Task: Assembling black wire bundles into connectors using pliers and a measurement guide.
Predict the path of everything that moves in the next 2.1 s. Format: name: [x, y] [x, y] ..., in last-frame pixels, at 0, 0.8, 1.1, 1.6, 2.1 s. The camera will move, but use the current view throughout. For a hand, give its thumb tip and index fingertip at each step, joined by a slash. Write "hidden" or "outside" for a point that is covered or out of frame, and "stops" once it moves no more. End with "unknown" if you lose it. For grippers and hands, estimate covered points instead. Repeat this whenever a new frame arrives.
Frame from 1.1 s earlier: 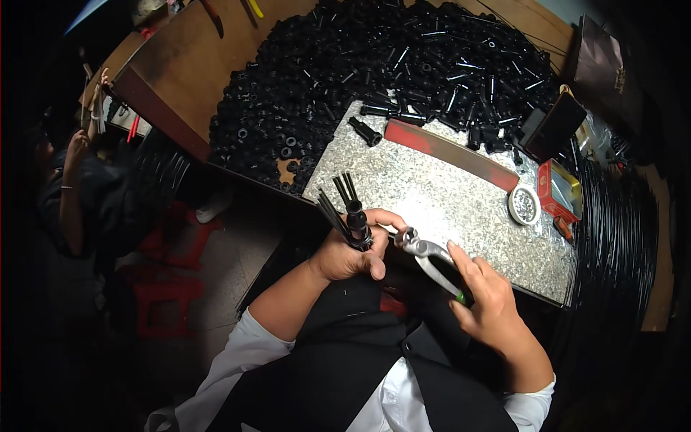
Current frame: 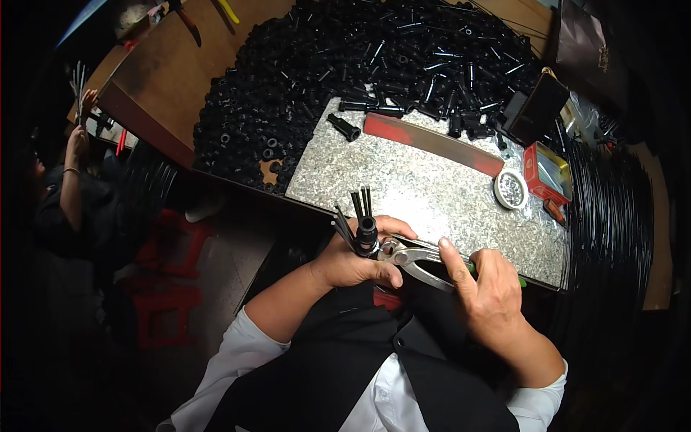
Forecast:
black wire bundle with connector: [363, 233] [363, 224] [358, 231] [357, 231] [267, 174]
silver pliers with green grips: [426, 261] [421, 261] [422, 272] [421, 272] [447, 217]
left hand: [396, 291]/[411, 234] [403, 276]/[407, 224] [391, 287]/[405, 240] [398, 267]/[399, 252] [233, 178]/[323, 156]
right hand: [464, 278]/[444, 242] [456, 288]/[443, 242] [465, 296]/[446, 256] [459, 295]/[439, 253] [451, 254]/[463, 208]

